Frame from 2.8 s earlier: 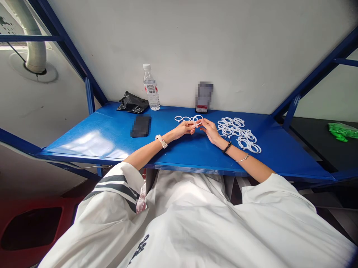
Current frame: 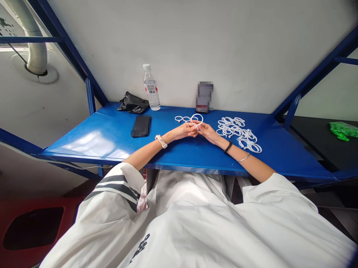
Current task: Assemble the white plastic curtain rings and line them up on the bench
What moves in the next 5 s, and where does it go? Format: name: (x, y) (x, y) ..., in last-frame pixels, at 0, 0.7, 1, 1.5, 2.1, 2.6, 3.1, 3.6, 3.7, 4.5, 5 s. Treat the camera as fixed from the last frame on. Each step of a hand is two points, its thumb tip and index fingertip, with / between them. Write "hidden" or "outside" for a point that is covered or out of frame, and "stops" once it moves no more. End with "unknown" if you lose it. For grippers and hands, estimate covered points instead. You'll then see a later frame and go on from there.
left hand: (198, 127)/(192, 133) (199, 129)/(195, 135) (199, 129)/(196, 136) (199, 133)/(194, 136) (200, 135)/(194, 137) (201, 136)/(196, 140) (200, 136)/(196, 139) (201, 134)/(197, 139) (201, 133)/(197, 139) (200, 136)/(201, 133) (201, 134)/(197, 139)
right hand: (198, 126)/(190, 124) (197, 129)/(190, 125) (198, 129)/(194, 131) (197, 130)/(194, 132) (197, 132)/(195, 138) (197, 131)/(199, 139) (199, 129)/(200, 139) (198, 130)/(200, 139) (198, 129)/(200, 139) (198, 129)/(200, 138) (197, 129)/(197, 137)

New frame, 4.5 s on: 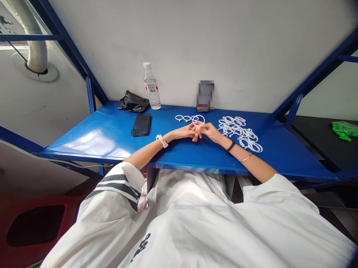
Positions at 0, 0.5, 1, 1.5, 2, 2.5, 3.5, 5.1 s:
white plastic curtain ring: (199, 121) (198, 120) (198, 120) (199, 119) (200, 115) (194, 120) stops
left hand: (201, 135)/(201, 132) (202, 133)/(198, 138) (202, 133)/(197, 139) (202, 128)/(199, 138) (200, 119)/(197, 130) (198, 117)/(193, 126) (196, 117)/(192, 127) (193, 120)/(193, 126)
right hand: (198, 128)/(200, 137) (197, 129)/(197, 136) (198, 129)/(196, 136) (198, 126)/(193, 133) (198, 121)/(196, 124) (194, 125)/(194, 127) (193, 126)/(198, 127) (192, 127)/(198, 127)

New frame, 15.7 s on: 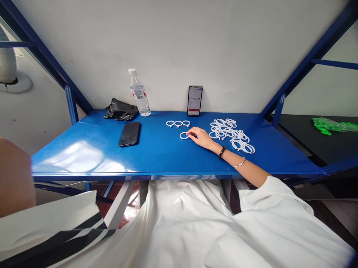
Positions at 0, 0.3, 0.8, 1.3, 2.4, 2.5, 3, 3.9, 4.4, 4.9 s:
white plastic curtain ring: (184, 136) (184, 134) (183, 135) hidden (188, 130) (188, 129) (187, 131) (188, 132) stops
right hand: (189, 135)/(185, 137) (189, 134)/(186, 135) (189, 136)/(186, 137) (189, 137)/(187, 135) (190, 127)/(188, 129) (190, 126)/(190, 128) (188, 126)/(193, 132) (190, 130)/(192, 137) (190, 131)/(190, 138) (190, 129)/(190, 139)

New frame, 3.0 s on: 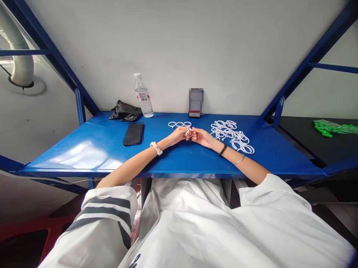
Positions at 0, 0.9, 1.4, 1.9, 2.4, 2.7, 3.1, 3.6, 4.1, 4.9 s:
left hand: (193, 125)/(188, 133) (192, 129)/(188, 137) (192, 130)/(190, 138) (193, 129)/(191, 139) (193, 130)/(191, 139) (192, 130)/(189, 136) (192, 130)/(190, 128) (193, 130)/(192, 126) (194, 136)/(192, 130) (190, 131)/(190, 129)
right hand: (190, 126)/(195, 132) (192, 130)/(194, 136) (192, 130)/(192, 138) (191, 129)/(192, 139) (191, 129)/(191, 139) (191, 129)/(190, 136) (191, 130)/(191, 131) (191, 130)/(191, 126) (187, 133)/(187, 130) (186, 137)/(189, 135)

